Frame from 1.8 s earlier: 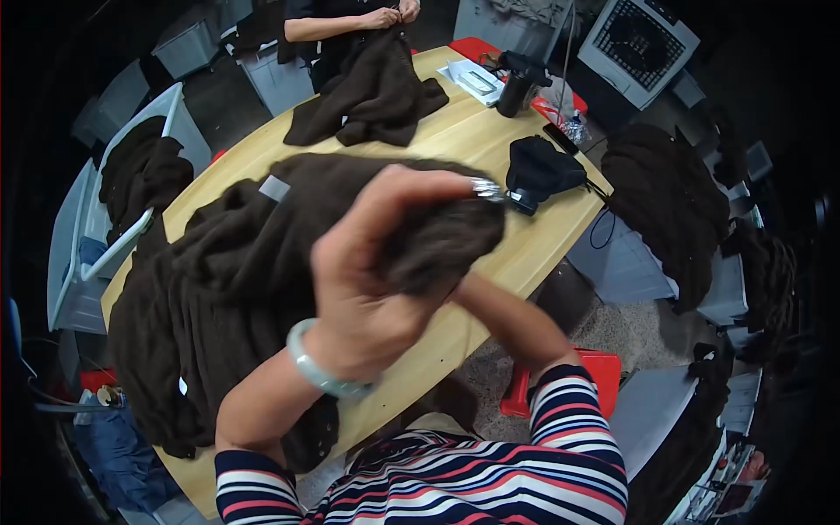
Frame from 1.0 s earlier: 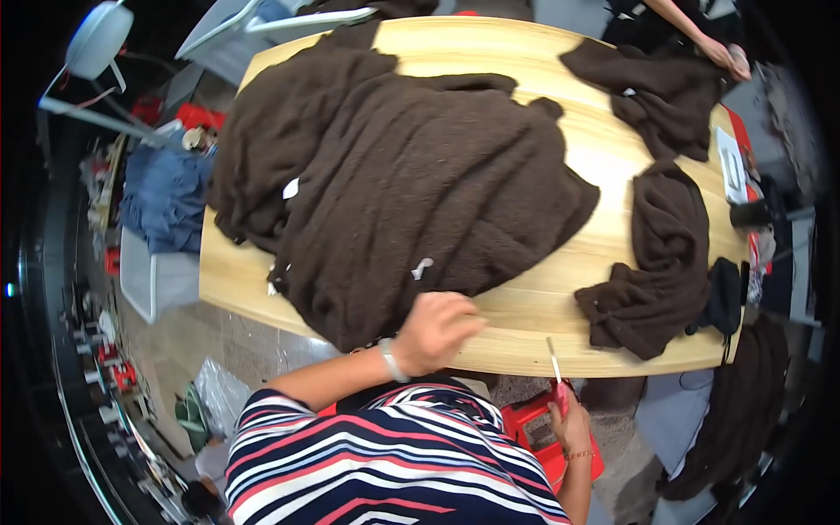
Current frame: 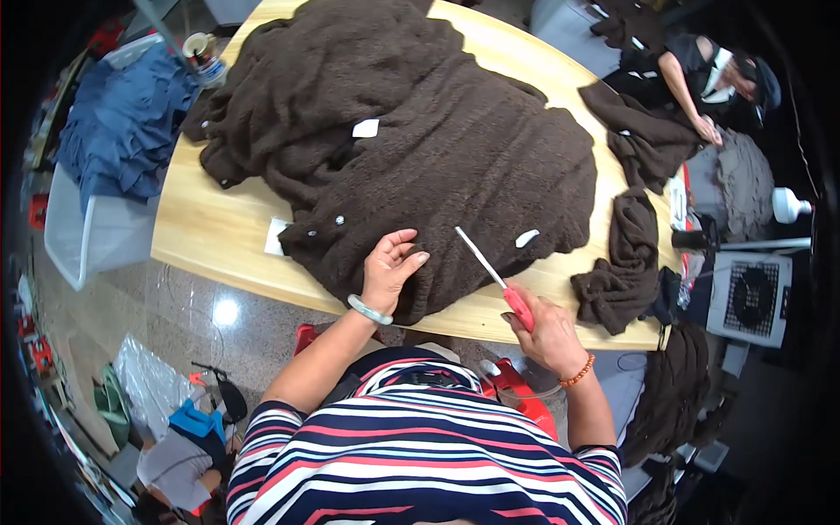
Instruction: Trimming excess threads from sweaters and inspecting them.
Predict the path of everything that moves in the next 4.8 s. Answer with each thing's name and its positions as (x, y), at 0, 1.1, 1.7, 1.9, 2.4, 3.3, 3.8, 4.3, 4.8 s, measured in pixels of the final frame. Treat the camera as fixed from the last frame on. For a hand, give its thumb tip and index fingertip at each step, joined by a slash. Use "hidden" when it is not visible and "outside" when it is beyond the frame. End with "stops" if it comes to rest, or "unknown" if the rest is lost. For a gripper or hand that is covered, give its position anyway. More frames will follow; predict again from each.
red-handled thread trimming tool: (507, 291) (536, 290) (498, 307) (511, 193) (595, 222) (486, 306) (461, 352) (464, 299) (414, 273)
dark brown knit sweater: (446, 190) (466, 184) (468, 186) (472, 185) (484, 194) (481, 191) (465, 192) (448, 193) (445, 194)
left hand: (422, 256)/(411, 231) (460, 257)/(465, 249) (444, 254)/(445, 253) (455, 269)/(459, 265) (458, 258)/(455, 254) (463, 222)/(467, 219) (428, 266)/(430, 261) (324, 240)/(321, 220) (336, 214)/(332, 205)
right hand: (511, 318)/(512, 280) (532, 324)/(544, 295) (496, 341)/(505, 315) (491, 232)/(526, 205) (580, 242)/(594, 232) (499, 330)/(510, 324) (470, 375)/(479, 362) (472, 327)/(474, 302) (431, 297)/(438, 281)

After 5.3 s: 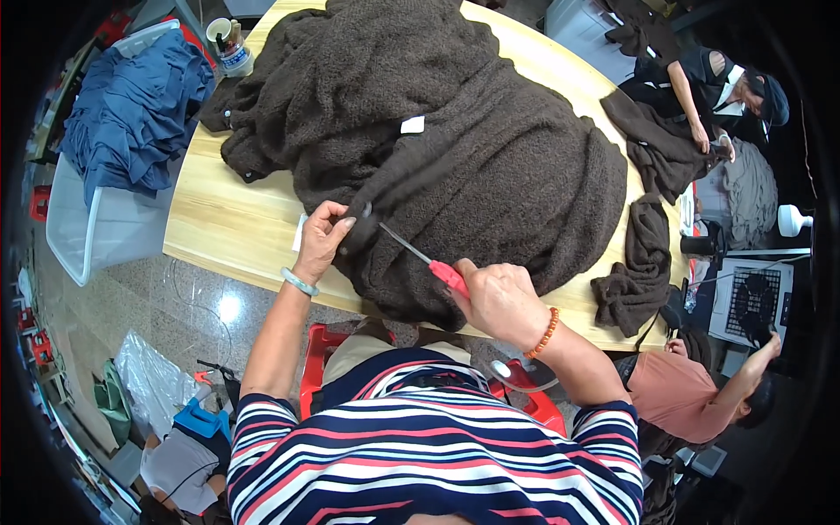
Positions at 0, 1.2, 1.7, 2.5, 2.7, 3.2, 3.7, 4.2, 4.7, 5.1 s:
red-handled thread trimming tool: (434, 265) (418, 307) (423, 283) (412, 324) (416, 330) (529, 271) (460, 321) (546, 355) (484, 338) (476, 305)
dark brown knit sweater: (488, 197) (482, 194) (488, 196) (478, 197) (479, 200) (453, 210) (494, 202) (512, 200) (502, 198) (503, 195)
left hand: (354, 219)/(350, 214) (331, 253)/(330, 231) (356, 236)/(357, 230) (343, 265)/(349, 253) (338, 258)/(348, 245) (219, 173)/(248, 154) (392, 259)/(397, 250) (442, 285)/(429, 276) (422, 277)/(413, 273) (419, 234)/(411, 223)
right hand: (451, 298)/(466, 290) (438, 330)/(446, 313) (442, 303)/(457, 296) (431, 346)/(441, 331) (433, 350)/(443, 336) (515, 304)/(524, 289) (476, 354)/(482, 338) (538, 374)/(546, 365) (500, 362)/(504, 345) (493, 336)/(495, 317)

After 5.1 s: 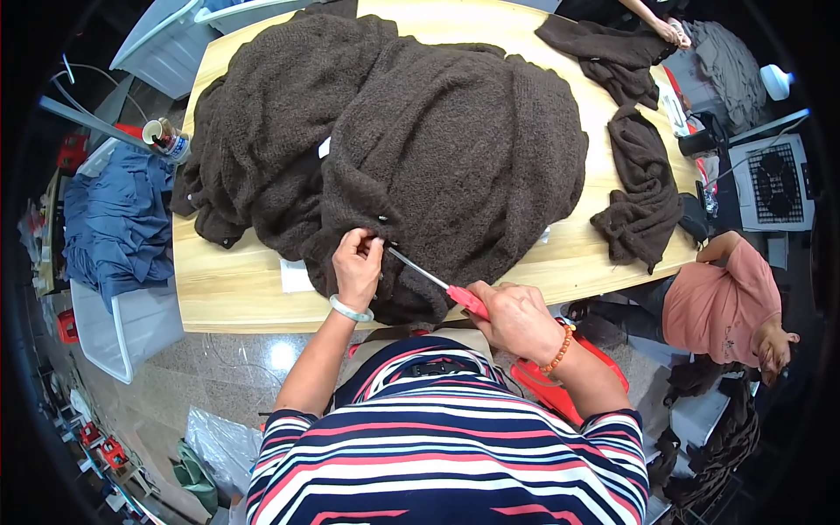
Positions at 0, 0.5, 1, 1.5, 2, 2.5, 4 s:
red-handled thread trimming tool: (451, 291) (444, 282) (494, 334) (526, 334) (624, 283) (687, 240) (535, 275)
dark brown knit sweater: (450, 171) (450, 173) (455, 178) (465, 170) (591, 190) (701, 197) (656, 203)
dark brown knit sweater: hidden hidden hidden hidden hidden (525, 152) (466, 165)
left hand: (381, 239)/(370, 232) (379, 209)/(376, 212) (387, 286)/(376, 283) (454, 264)/(453, 240) (646, 342)/(669, 327) (655, 257)/(663, 240) (459, 235)/(481, 218)
right hand: (479, 317)/(475, 297) (472, 303)/(479, 291) (511, 354)/(520, 342) (536, 357)/(542, 348) (533, 236)/(528, 213) (671, 233)/(666, 232) (535, 301)/(543, 270)

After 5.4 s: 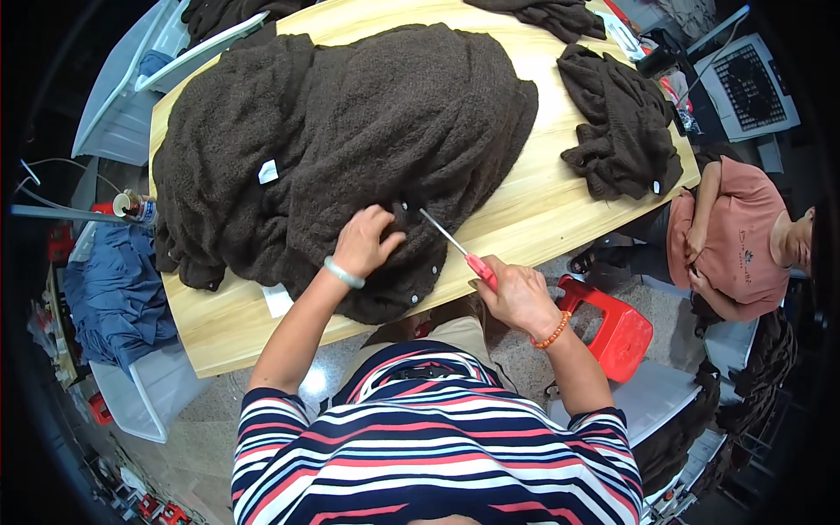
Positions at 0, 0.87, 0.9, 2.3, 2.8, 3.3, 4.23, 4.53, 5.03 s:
red-handled thread trimming tool: (470, 259) (459, 284) (455, 288) (507, 238) (530, 236) (501, 231) (535, 204) (525, 172) (545, 185)
dark brown knit sweater: (400, 151) (397, 157) (396, 160) (349, 151) (372, 141) (381, 130) (402, 119) (397, 117) (400, 130)
left hand: (396, 235)/(389, 223) (356, 263)/(351, 245) (351, 265)/(346, 249) (140, 137)/(140, 134) (472, 179)/(453, 141) (430, 204)/(430, 202) (463, 144)/(444, 139) (462, 142)/(462, 139) (452, 172)/(444, 167)
right hand: (479, 284)/(485, 269) (468, 304)/(474, 291) (466, 307)/(472, 294) (504, 264)/(509, 249) (533, 257)/(538, 246) (517, 255)/(526, 250) (546, 223)/(547, 213) (541, 192)/(548, 191) (554, 206)/(560, 202)

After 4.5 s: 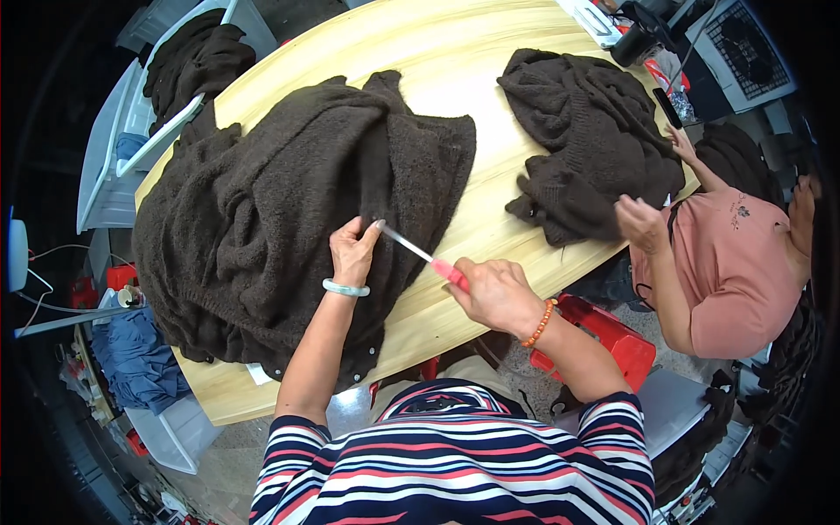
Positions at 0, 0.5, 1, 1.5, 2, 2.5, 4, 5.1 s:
red-handled thread trimming tool: (436, 264) (464, 271) (434, 353) (404, 366) (374, 374) hidden (429, 338) (402, 365)
dark brown knit sweater: (308, 217) (315, 228) (310, 233) (290, 242) (307, 237) (361, 248) (566, 202) (566, 202)
dark brown knit sweater: hidden hidden hidden hidden hidden (274, 308) (325, 251) (318, 256)
left hand: (381, 224)/(382, 220) (372, 262)/(368, 254) (370, 292)/(369, 293) (321, 319)/(317, 313) (245, 276)/(231, 279) (439, 420)/(429, 410) (383, 291)/(381, 283) (370, 309)/(373, 286)
right hand: (453, 286)/(467, 279) (473, 296)/(485, 286) (451, 373)/(465, 364) (419, 387)/(430, 372) (387, 392)/(394, 378) (369, 304)/(351, 276) (438, 359)/(444, 344) (412, 388)/(419, 379)

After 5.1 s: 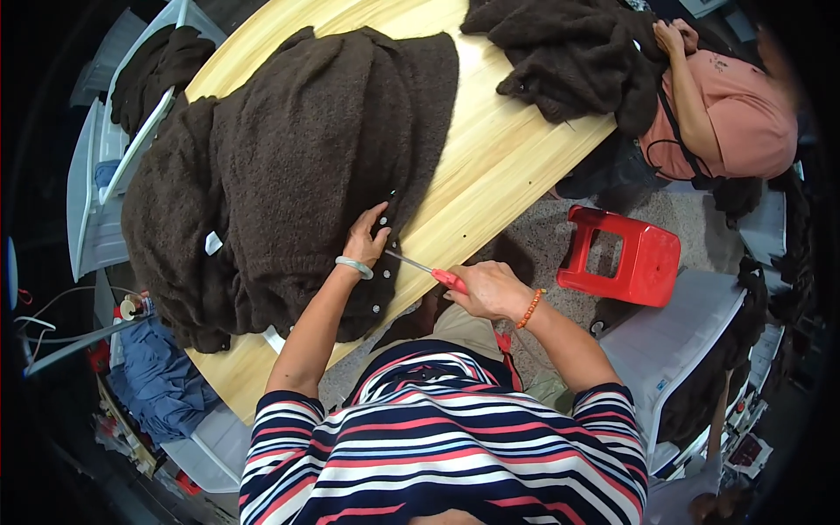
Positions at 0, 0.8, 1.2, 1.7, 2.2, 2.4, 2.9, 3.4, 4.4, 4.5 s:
red-handled thread trimming tool: (436, 273) (418, 283) (406, 301) (465, 242) (490, 247) (488, 255) (447, 260) (456, 246) (456, 240) (461, 241)
dark brown knit sweater: (322, 171) (318, 180) (321, 177) (316, 187) (310, 185) (316, 181) (317, 179) (317, 172) stops
left hand: (387, 230)/(385, 203) (363, 242)/(364, 234) (358, 242)/(363, 230) (337, 212)/(343, 202) (409, 263)/(396, 228) (407, 239)/(397, 219) (383, 224)/(384, 219) (386, 221)/(385, 218) (399, 201)/(401, 196) (402, 214)/(398, 201)
right hand: (453, 296)/(458, 285) (436, 308)/(445, 295) (427, 314)/(436, 304) (474, 263)/(476, 247) (494, 269)/(499, 252) (496, 275)/(497, 257) (460, 278)/(468, 268) (469, 272)/(475, 260) (467, 263)/(475, 256) (471, 265)/(479, 255)

